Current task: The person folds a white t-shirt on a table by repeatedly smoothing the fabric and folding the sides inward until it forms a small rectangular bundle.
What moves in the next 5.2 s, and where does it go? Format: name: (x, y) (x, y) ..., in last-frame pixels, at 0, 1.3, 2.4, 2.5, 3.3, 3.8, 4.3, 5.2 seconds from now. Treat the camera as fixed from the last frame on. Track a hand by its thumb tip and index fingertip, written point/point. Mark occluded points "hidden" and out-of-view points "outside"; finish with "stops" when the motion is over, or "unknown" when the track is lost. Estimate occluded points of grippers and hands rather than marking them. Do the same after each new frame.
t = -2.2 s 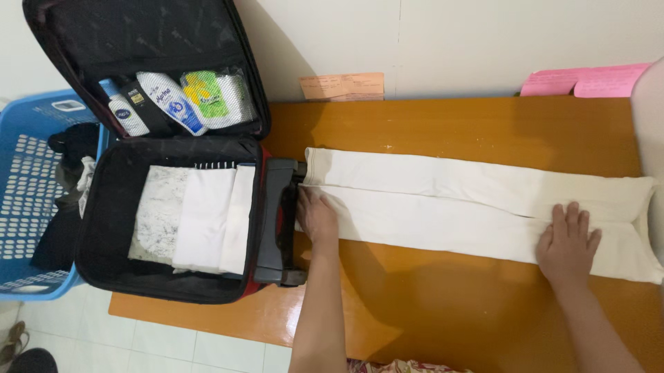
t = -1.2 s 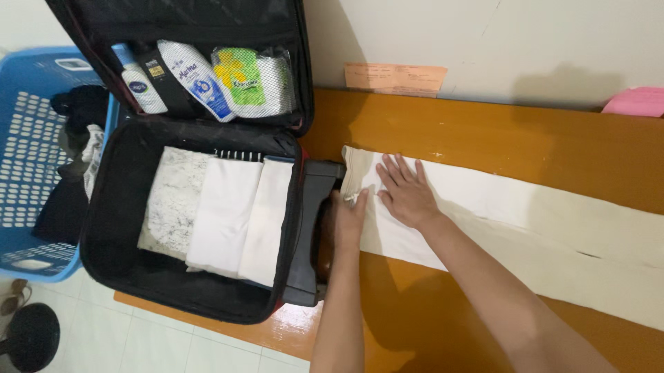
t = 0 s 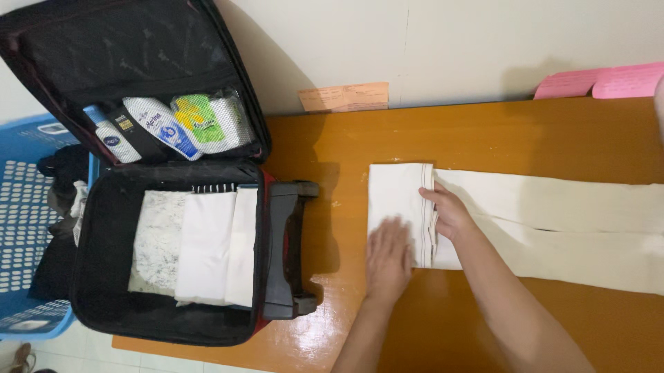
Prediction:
white t-shirt: (514, 223) (521, 226) (542, 228) (546, 227) (524, 229) (528, 245) (522, 244) (530, 250)
left hand: (408, 247)/(407, 227) (377, 170)/(378, 166) (405, 232)/(390, 204) (419, 253)/(416, 223) (425, 264)/(432, 239) (536, 252)/(546, 230) (626, 250)/(636, 225) (510, 280)/(514, 251)
right hand: (422, 190)/(416, 181) (380, 283)/(373, 253) (447, 296)/(451, 261) (467, 289)/(476, 255) outside (652, 277)/(650, 271) (635, 286)/outside (561, 238)/(558, 218)

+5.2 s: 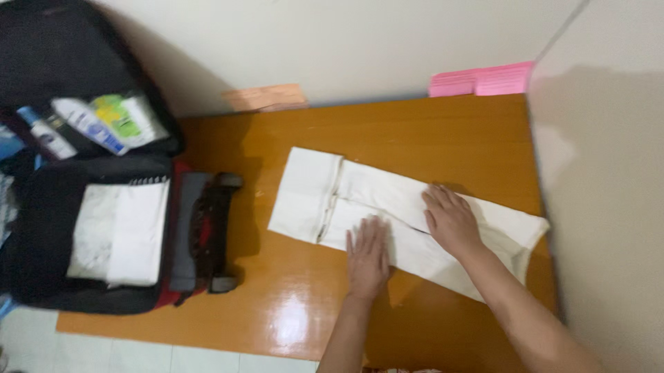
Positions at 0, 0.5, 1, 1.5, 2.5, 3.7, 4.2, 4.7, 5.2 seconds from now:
white t-shirt: (400, 222) (384, 209) (365, 190) (369, 189) (388, 222) (359, 210) (352, 231) (344, 233) (335, 230)
left hand: (382, 248)/(384, 222) (270, 223)/(265, 222) (257, 184)/(249, 176) (346, 206)/(334, 181) (425, 322)/(436, 311) (360, 275)/(362, 270) (323, 290)/(325, 289) (306, 284)/(303, 275) (302, 274)/(304, 264)
right hand: (428, 210)/(427, 193) (323, 162)/(328, 146) (317, 135)/(325, 131) (385, 135)/(390, 132) (485, 270)/(499, 273) (428, 248)/(423, 244) (396, 309)/(391, 299) (384, 306)/(382, 289) (359, 298)/(356, 278)

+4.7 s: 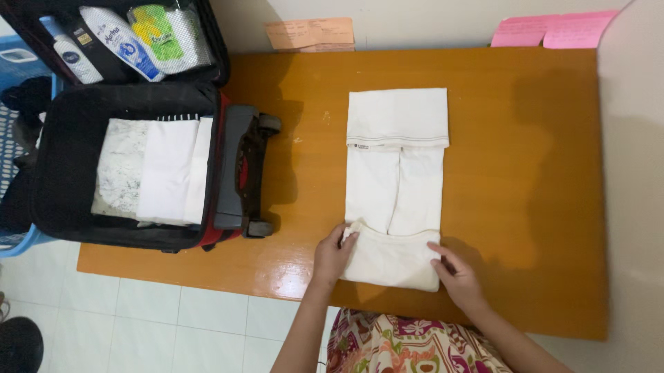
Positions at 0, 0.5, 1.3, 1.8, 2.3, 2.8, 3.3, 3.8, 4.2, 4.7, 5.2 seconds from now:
white t-shirt: (395, 189) (394, 182) (392, 177) (394, 178) (397, 175) (395, 175) (394, 181) (392, 179) (389, 181) (393, 182) (396, 178)
left hand: (355, 237)/(350, 229) (356, 226)/(357, 216) (358, 220)/(362, 199) (363, 218)/(357, 190) (387, 211)/(392, 194) (441, 216)/(439, 211) (354, 215)/(354, 208) (354, 207)/(354, 206) (359, 221)/(369, 207) (343, 249)/(339, 242) (346, 265)/(340, 264)
right hand: (432, 263)/(429, 247) (416, 252)/(415, 232) (430, 229)/(436, 214) (412, 246)/(433, 221) (415, 262)/(430, 229) (411, 280)/(416, 246) (368, 271)/(361, 242) (351, 275)/(338, 251) (392, 253)/(392, 224) (372, 231)/(365, 211) (354, 213)/(345, 208)

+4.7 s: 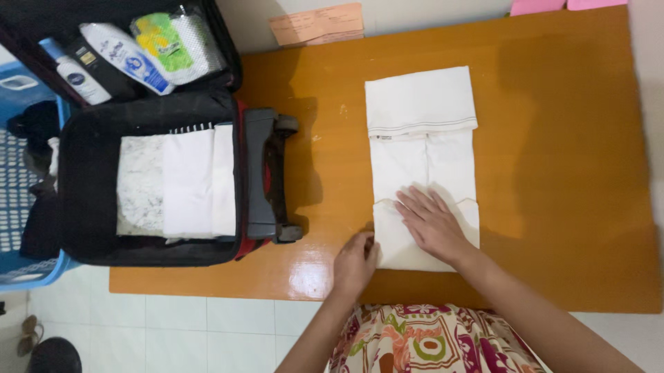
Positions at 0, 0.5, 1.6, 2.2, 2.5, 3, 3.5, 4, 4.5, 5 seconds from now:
white t-shirt: (423, 169) (425, 164) (426, 167) (426, 149) (425, 136) (426, 128) (424, 130) (428, 128) (437, 125) (437, 123)
left hand: (376, 244)/(371, 236) (380, 259)/(373, 259) (392, 264)/(399, 241) (385, 193)/(389, 199) (389, 167)/(387, 160) (399, 160)/(399, 139) (416, 162)/(411, 137) (457, 126)/(476, 133) (466, 126)/(478, 123) (470, 143)/(476, 141)
right hand: (406, 223)/(397, 202) (384, 205)/(373, 201) (477, 264)/(462, 236) (472, 220)/(470, 209) (467, 157)/(467, 162) (464, 153)/(481, 132) (463, 181)/(488, 158) (475, 188)/(482, 190) (483, 189)/(493, 191) (477, 195)/(489, 185)

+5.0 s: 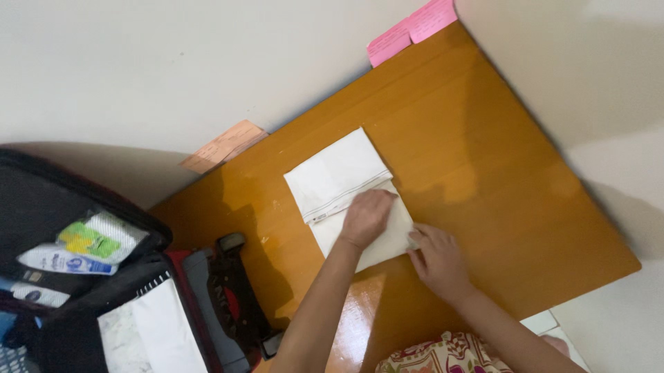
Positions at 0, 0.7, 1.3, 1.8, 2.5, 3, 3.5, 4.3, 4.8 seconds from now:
white t-shirt: (350, 200) (353, 209) (341, 219) (355, 239) (360, 242) (361, 242) (351, 239) (338, 247) (341, 235)
left hand: (386, 204)/(392, 198) (340, 255)/(323, 234) (338, 286)/(339, 268) (340, 284)/(347, 282) (353, 251)/(354, 246) (351, 265)/(348, 254) (329, 238)/(329, 235) (326, 233)/(324, 231) (321, 250)/(323, 242)
right hand: (412, 249)/(418, 236) (384, 278)/(376, 246) (411, 250)/(395, 241) (405, 256)/(398, 236) (412, 251)/(407, 239) (413, 249)/(406, 238) (394, 240)/(390, 230) (353, 244)/(347, 234) (369, 219)/(377, 219)

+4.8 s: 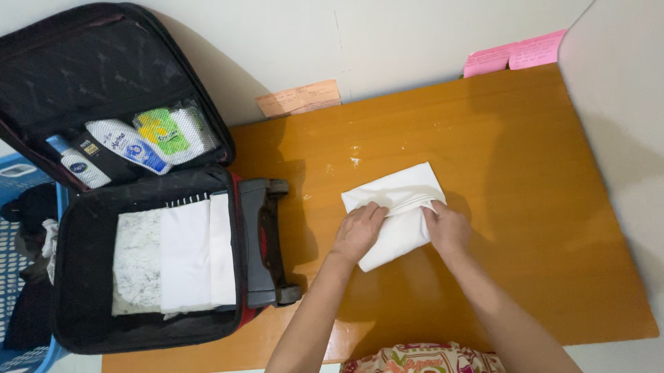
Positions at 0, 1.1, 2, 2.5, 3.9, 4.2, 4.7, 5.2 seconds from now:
white t-shirt: (395, 213) (397, 208) (398, 204) (401, 201) (394, 198) (392, 199) (399, 203) (386, 202)
left hand: (378, 220)/(383, 212) (361, 227)/(359, 225) (366, 224)/(365, 221) (372, 239)/(369, 233) (423, 184)/(419, 177) (421, 183)/(410, 171) (387, 248)/(377, 230) (350, 229)/(348, 218)
right hand: (424, 208)/(430, 211) (380, 234)/(376, 231) (386, 216)/(387, 211) (386, 223)/(387, 217) (455, 210)/(458, 212) (455, 222)/(459, 224) (454, 223)/(461, 217) (390, 257)/(379, 244)

